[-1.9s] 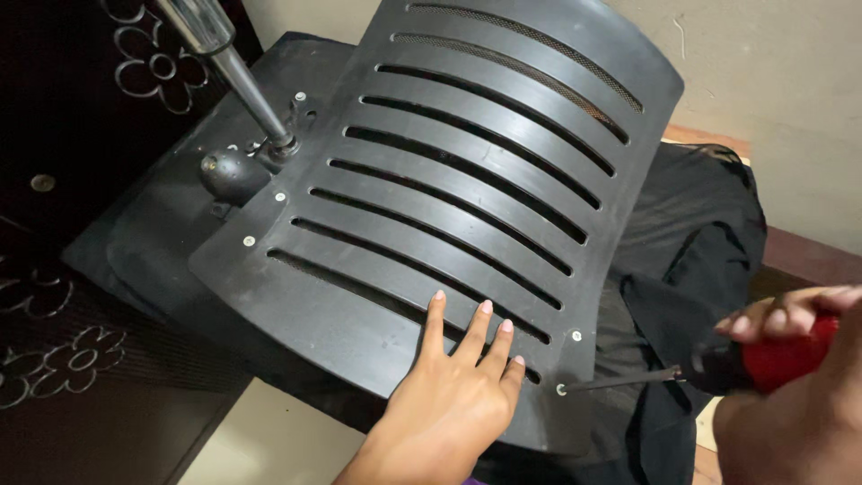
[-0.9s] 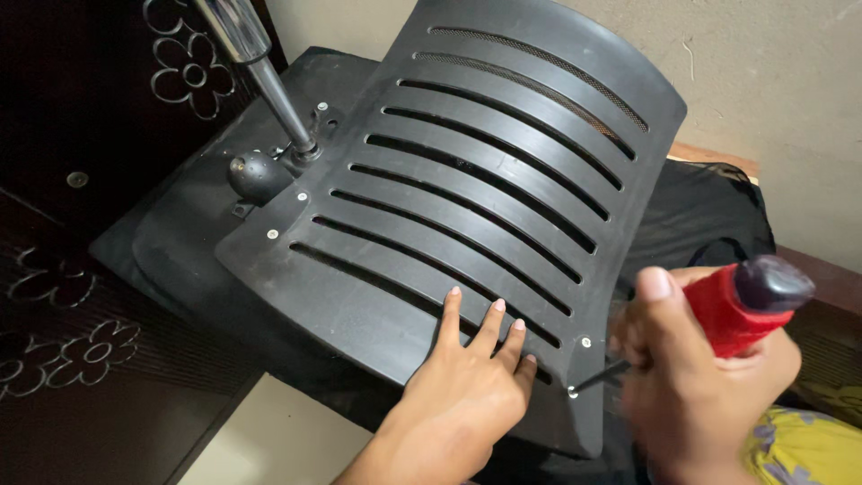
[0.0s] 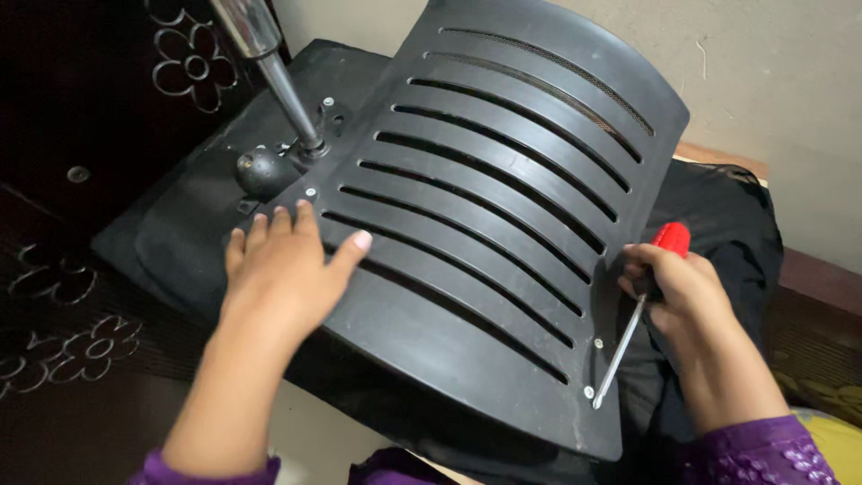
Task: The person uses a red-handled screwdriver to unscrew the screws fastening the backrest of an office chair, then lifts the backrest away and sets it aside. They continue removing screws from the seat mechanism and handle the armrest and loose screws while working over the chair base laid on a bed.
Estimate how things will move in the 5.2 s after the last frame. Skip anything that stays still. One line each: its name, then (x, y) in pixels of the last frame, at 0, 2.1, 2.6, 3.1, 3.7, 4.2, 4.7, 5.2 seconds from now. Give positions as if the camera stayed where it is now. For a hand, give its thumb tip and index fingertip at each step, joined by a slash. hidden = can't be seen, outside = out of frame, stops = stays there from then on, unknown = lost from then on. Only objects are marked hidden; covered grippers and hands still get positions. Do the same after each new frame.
red-handled screwdriver: (657, 267) hidden hidden (715, 48) (667, 141) (693, 153) (513, 199) (531, 235)
black slotted chair backrest: (478, 216) hidden hidden (538, 60) (539, 65) (425, 112) stops

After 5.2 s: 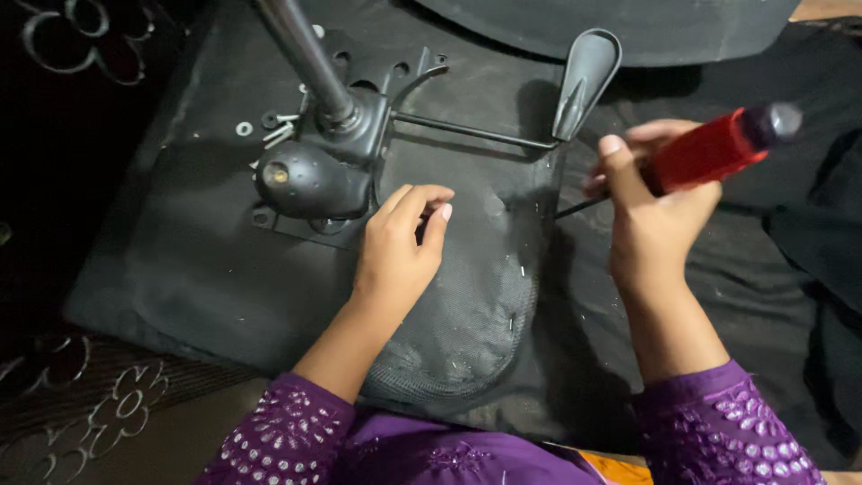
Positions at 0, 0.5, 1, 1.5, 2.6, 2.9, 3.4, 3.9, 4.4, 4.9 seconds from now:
red-handled screwdriver: (680, 164) (625, 87) (610, 87) (603, 151) (591, 174) (592, 173) (592, 173) (592, 174) (605, 173) (596, 203)
left hand: (444, 208)/(446, 193) (489, 173)/(485, 134) (494, 152)/(497, 140) (475, 153)/(494, 132) (280, 131)/(272, 104) (287, 131)/(285, 109) (284, 113)/(281, 106) (217, 84)/(212, 57) (269, 118)/(247, 120) (250, 141)/(262, 154)
right hand: (610, 141)/(637, 135) (581, 91)/(597, 108) (567, 89)/(582, 113) (568, 159)/(571, 171) (563, 181)/(563, 189) (565, 180)/(564, 190) (565, 181)/(565, 192) (564, 182)/(566, 193) (578, 181)/(579, 193) (582, 221)/(617, 202)

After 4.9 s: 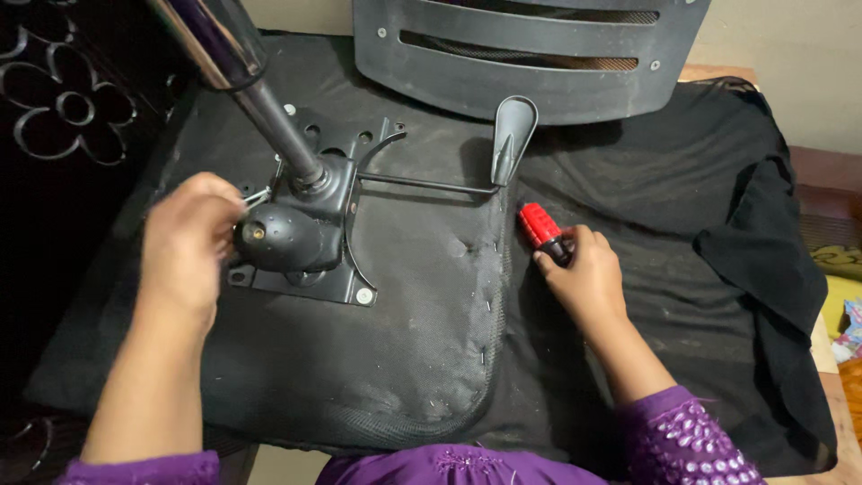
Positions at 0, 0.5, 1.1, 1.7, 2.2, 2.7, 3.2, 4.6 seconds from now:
red-handled screwdriver: (547, 236) (542, 237) (539, 227) (539, 227) (539, 227) (545, 234) (636, 154) (549, 191)
silver screw: hidden (404, 274) (425, 274) (439, 251) (438, 245) (423, 246) hidden hidden
left hand: (224, 199)/(235, 209) (416, 284)/(408, 288) (438, 274)/(435, 279) (453, 253)/(445, 244) (449, 246)/(441, 238) (438, 223)/(437, 234) (464, 247)/(454, 226) (466, 247)/(466, 236)
right hand: (538, 253)/(567, 234) (536, 262)/(564, 228) (529, 297)/(491, 251) (527, 284)/(480, 237) (534, 293)/(479, 252) (541, 257)/(566, 241) (599, 159)/(618, 136) (485, 207)/(519, 217)

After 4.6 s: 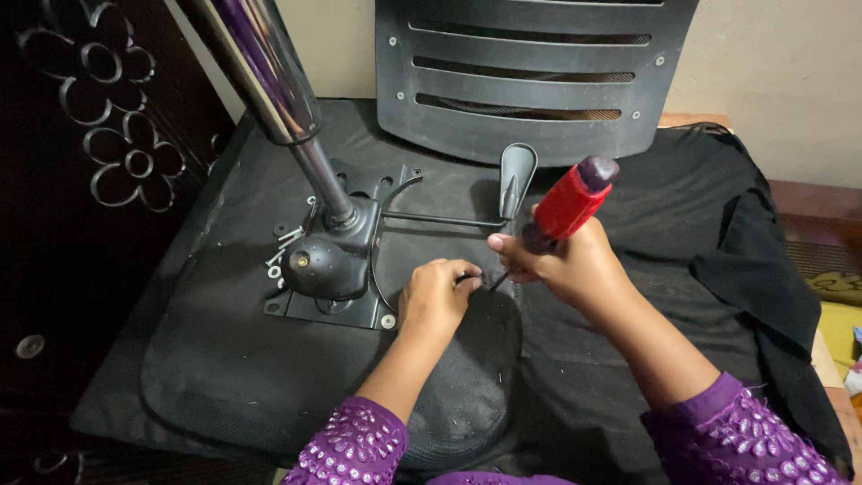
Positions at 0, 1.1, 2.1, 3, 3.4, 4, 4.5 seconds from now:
red-handled screwdriver: (550, 224) (586, 230) (607, 235) (522, 256) (541, 248) (534, 239) (503, 251)
silver screw: hidden hidden (456, 255) (493, 274) (516, 271) (510, 253) (486, 276)
left hand: (477, 280)/(476, 270) (483, 285)/(481, 282) (455, 260)/(460, 251) (498, 281)/(492, 263) (487, 277)/(481, 255) (475, 267)/(471, 254) (483, 287)/(479, 266)
right hand: (494, 241)/(524, 249) (524, 229)/(554, 245) (543, 230)/(567, 252) (503, 288)/(503, 281) (520, 282)/(513, 271) (509, 269)/(508, 249) (493, 278)/(500, 259)

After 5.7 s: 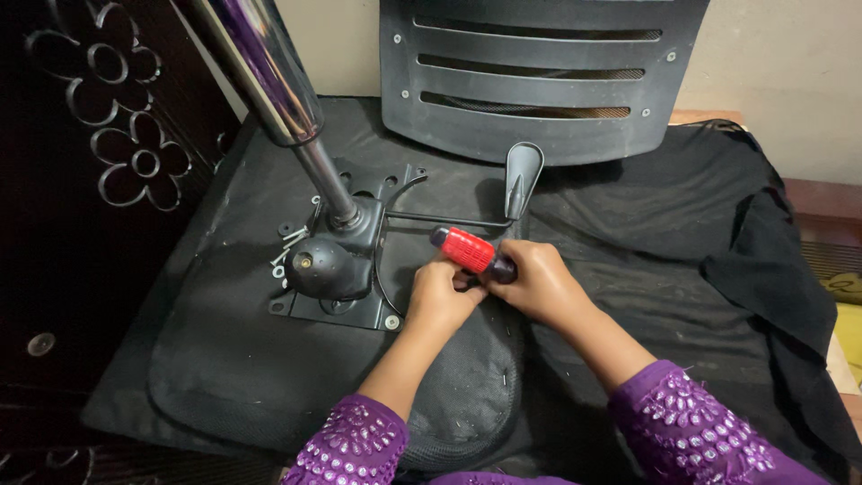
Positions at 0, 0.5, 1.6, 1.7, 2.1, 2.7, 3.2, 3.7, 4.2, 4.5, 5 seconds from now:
red-handled screwdriver: (482, 260) (548, 182) (544, 177) (544, 177) (547, 196) (512, 189) (522, 194) (530, 188) (528, 190) (517, 195) (487, 200)
left hand: (483, 289)/(475, 269) (502, 283)/(490, 263) (492, 278)/(474, 232) (492, 278)/(474, 232) (507, 257)/(497, 235) (504, 251)/(497, 235) (508, 252)/(501, 236) (501, 251)/(501, 238) (494, 251)/(496, 240) (498, 258)/(495, 242) (490, 253)/(487, 242)
right hand: (484, 281)/(505, 265) (554, 194)/(545, 183) (531, 199)/(542, 162) (529, 200)/(542, 164) (504, 226)/(510, 189) (499, 227)/(505, 209) (491, 238)/(500, 220) (500, 236)/(497, 227) (500, 238)/(492, 213) (491, 234)/(502, 220) (485, 243)/(491, 233)

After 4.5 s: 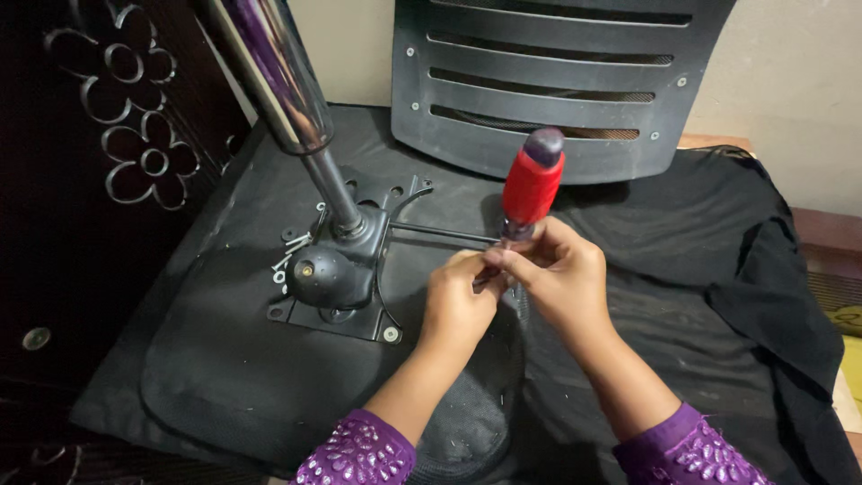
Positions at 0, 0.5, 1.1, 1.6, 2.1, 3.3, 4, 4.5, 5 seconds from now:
red-handled screwdriver: (524, 213) (493, 216) (455, 209) (460, 203) (490, 193) (494, 227) (518, 218) (549, 203) (536, 206)
black cloth sheet: (680, 303) (680, 303) (677, 302) (673, 308) (665, 289) stops
left hand: (502, 275)/(500, 259) (494, 270)/(492, 259) (492, 269)/(494, 259) (494, 268)/(496, 257) (491, 268)/(497, 257) (493, 278)/(489, 272) (501, 280)/(507, 258) (503, 270)/(517, 253) (509, 262)/(510, 238)
right hand: (496, 251)/(507, 237) (490, 259)/(496, 250) (687, 285)/(734, 300) (749, 298)/(773, 293) (507, 261)/(504, 217) (487, 261)/(487, 248) (507, 253)/(505, 220) (534, 253)/(527, 189) (509, 250)/(526, 185)

